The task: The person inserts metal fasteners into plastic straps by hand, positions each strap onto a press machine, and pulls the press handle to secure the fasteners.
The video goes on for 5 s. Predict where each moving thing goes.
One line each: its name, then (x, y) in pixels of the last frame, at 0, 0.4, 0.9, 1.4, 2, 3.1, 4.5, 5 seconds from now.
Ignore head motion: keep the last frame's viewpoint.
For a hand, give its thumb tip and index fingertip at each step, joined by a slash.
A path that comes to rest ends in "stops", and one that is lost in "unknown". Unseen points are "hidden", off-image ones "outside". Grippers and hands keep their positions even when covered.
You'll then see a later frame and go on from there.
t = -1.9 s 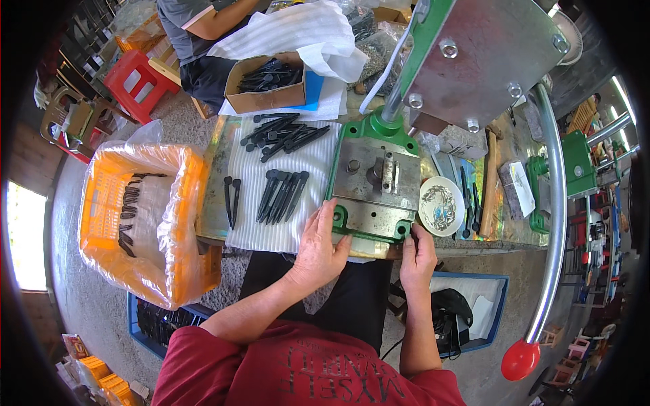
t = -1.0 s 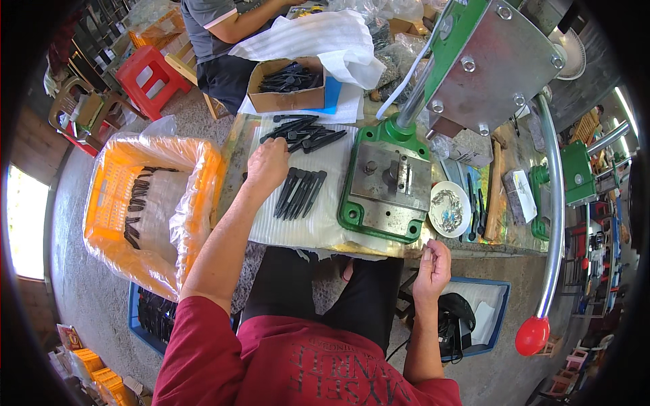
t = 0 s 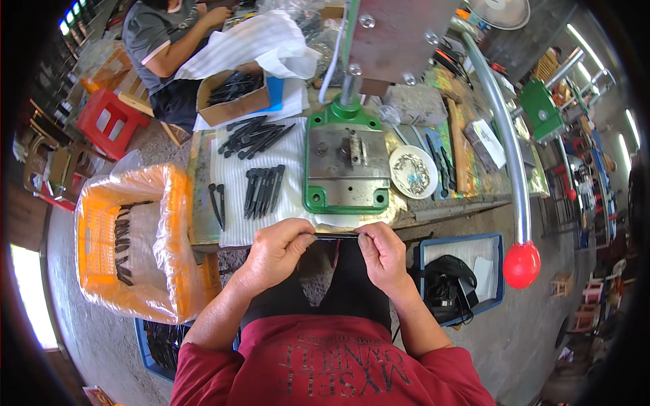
black plastic strap: (327, 235) (335, 226) (319, 226) (323, 232) hidden (323, 224) (329, 209) (330, 210)
small metal fastener: hidden hidden hidden hidden (410, 174) (417, 169) (361, 230) (360, 232)
left hand: (311, 238)/(311, 231) (345, 232)/(348, 225) (328, 229)/(332, 226) (331, 236)/(336, 235) unknown
right hand: (363, 235)/(364, 229) (363, 238)/(359, 237) (416, 179)/(417, 178) (412, 180)/(414, 174) (414, 174)/(416, 172) (416, 171)/(420, 166) (366, 226)/(375, 218) (363, 229)/(374, 220)

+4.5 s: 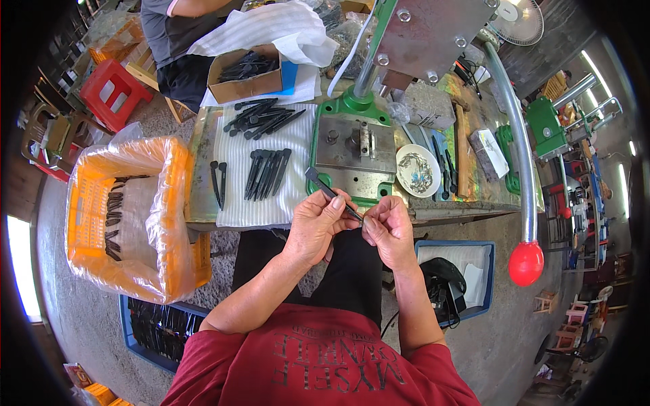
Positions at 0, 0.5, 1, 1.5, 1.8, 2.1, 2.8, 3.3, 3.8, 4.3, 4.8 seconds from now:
steel press handle with red ball knob: (523, 157) (523, 157) (523, 157) (523, 157) (523, 157) (523, 157) (523, 157) (516, 154) (522, 154) (524, 154) (475, 140)
black plastic strap: (334, 196) (334, 197) (333, 195) (330, 148) (344, 117) (348, 117) (359, 130) (362, 124) (364, 121) (366, 122) (370, 129)
left hand: (338, 197)/(347, 197) (343, 202)/(348, 201) (339, 196)/(346, 196) (340, 152)/(344, 151) (351, 121)/(352, 120) (353, 122)/(353, 120) (362, 127)/(361, 120) (362, 129)/(361, 121) (364, 127)/(362, 120) (366, 129)/(364, 123) (369, 134)/(370, 124)
right hand: (369, 217)/(379, 210) (365, 220)/(377, 212) (367, 211)/(380, 201) (377, 216)/(379, 212) (382, 224)/(382, 221) (382, 227)/(384, 225) (394, 227)/(394, 225) (540, 268)/(546, 233) (539, 256)/(518, 246) (553, 249)/(525, 246) (428, 207)/(436, 218)

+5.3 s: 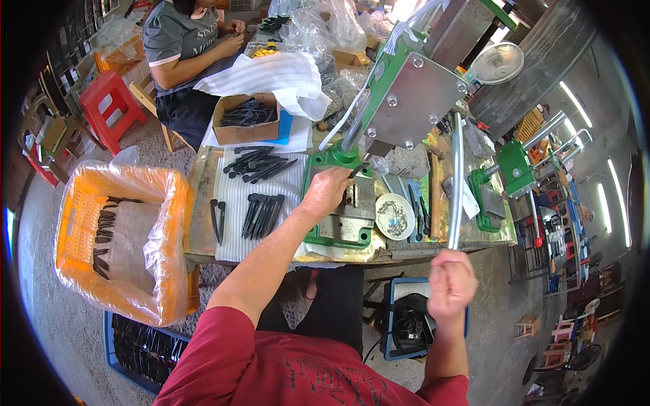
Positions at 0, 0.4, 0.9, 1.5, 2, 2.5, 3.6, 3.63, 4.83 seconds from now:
steel press handle with red ball knob: (457, 195) (481, 201) (439, 191) (476, 199) (477, 202) stops
black plastic strap: (350, 175) (352, 175) (353, 174) (351, 174) (330, 167) (309, 175) (253, 214) stops
left hand: (349, 182)/(349, 173) (351, 181)/(350, 175) (348, 181)/(349, 172) (350, 179)/(349, 173) (336, 172)/(338, 170) (315, 179)/(320, 180) (273, 226)/(266, 219) (274, 228)/(266, 221) (245, 177)/(245, 171)
right hand: (434, 264)/(439, 269) (482, 261)/(476, 270) (398, 250)/(407, 255) (470, 279)/(464, 271) (500, 302)/(501, 266) (383, 276)/(372, 274) (348, 279)/(342, 285) stops

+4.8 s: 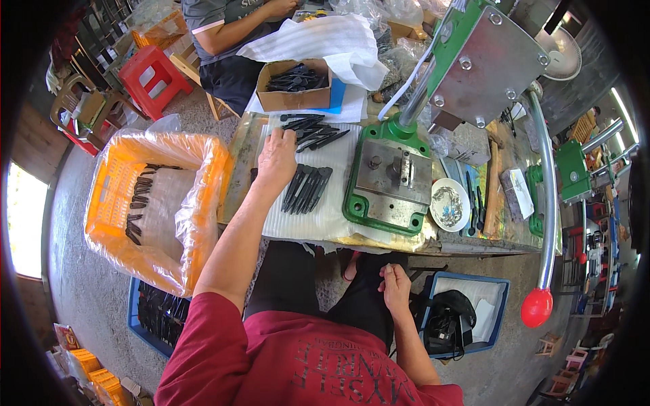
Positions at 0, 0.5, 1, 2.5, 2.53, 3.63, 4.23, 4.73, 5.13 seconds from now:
black plastic strap: (285, 141) (362, 248) (378, 254) (358, 250) (358, 251) (361, 244) (371, 223) (364, 225) (364, 228)
small metal fastener: hidden hidden hidden hidden hidden (452, 202) (398, 250) (386, 252) (385, 254)
left hand: (292, 146)/(292, 140) (349, 248)/(353, 242) (383, 262)/(388, 250) (366, 256)/(367, 256) (367, 256)/(367, 256) (369, 248)/(370, 248) (374, 221)/(380, 221) (366, 223)/(371, 223) (369, 229)/(373, 228)
right hand: (390, 265)/(383, 271) (399, 258)/(398, 250) (398, 269)/(390, 266) (445, 215)/(446, 212) (444, 215)/(445, 213) (452, 203)/(456, 199) (408, 245)/(416, 236) (389, 254)/(399, 243) (389, 251)/(400, 243)

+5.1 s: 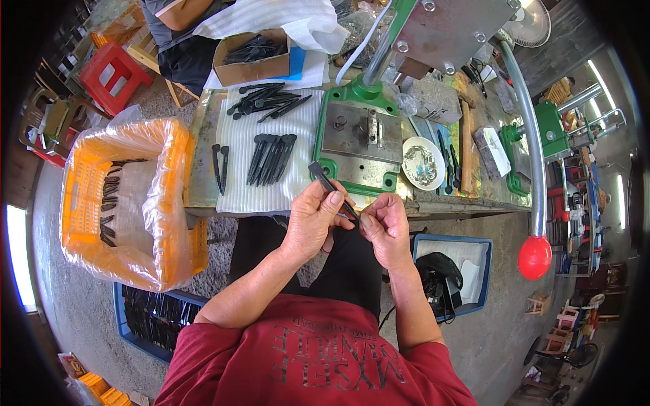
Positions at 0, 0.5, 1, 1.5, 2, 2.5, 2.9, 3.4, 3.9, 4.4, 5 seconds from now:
steel press handle with red ball knob: (535, 154) (535, 154) (535, 154) (535, 154) (535, 154) (535, 154) (535, 154) (531, 151) (536, 151) (529, 142) (484, 141)
black plastic strap: (334, 193) (333, 194) (333, 189) (335, 137) (355, 105) (362, 108) (369, 116) (370, 111) (371, 111) (370, 111) (375, 111)
left hand: (338, 192)/(343, 192) (338, 196)/(344, 191) (342, 191)/(347, 188) (345, 142)/(350, 141) (361, 109)/(361, 108) (365, 112)/(365, 109) (371, 120)/(368, 113) (372, 115)/(372, 108) (372, 114)/(372, 107) (370, 117)/(370, 109) (374, 119)/(374, 110)
right hand: (363, 214)/(374, 205) (367, 207)/(379, 201) (367, 201)/(380, 195) (387, 203)/(384, 201) (387, 217)/(385, 217) (387, 218)/(386, 218) (431, 218)/(429, 216) (536, 293)/(542, 233) (560, 246)/(535, 238) (553, 240)/(529, 246) (444, 213)/(452, 218)

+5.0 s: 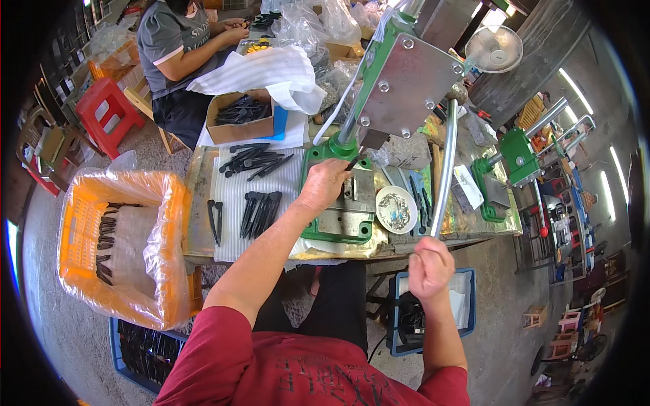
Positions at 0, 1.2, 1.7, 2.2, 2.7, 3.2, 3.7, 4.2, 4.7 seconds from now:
steel press handle with red ball knob: (445, 185) (447, 186) (478, 189) stops
black plastic strap: (349, 166) (345, 166) (347, 158) (315, 158) (297, 173) (283, 183) (270, 188) (251, 187) (249, 210)
left hand: (349, 174)/(349, 165) (346, 174)/(345, 165) (347, 164)/(345, 159) (323, 161)/(326, 162) (305, 177)/(309, 178) (292, 185)/(295, 187) (280, 190)/(282, 194) (263, 192)/(263, 191) (266, 221)/(258, 213)
right hand: (412, 253)/(420, 255) (413, 260)/(420, 260) (482, 287)/(471, 265) (471, 263)/(464, 247) (354, 271)/(347, 277) (344, 272)/(339, 279) stops

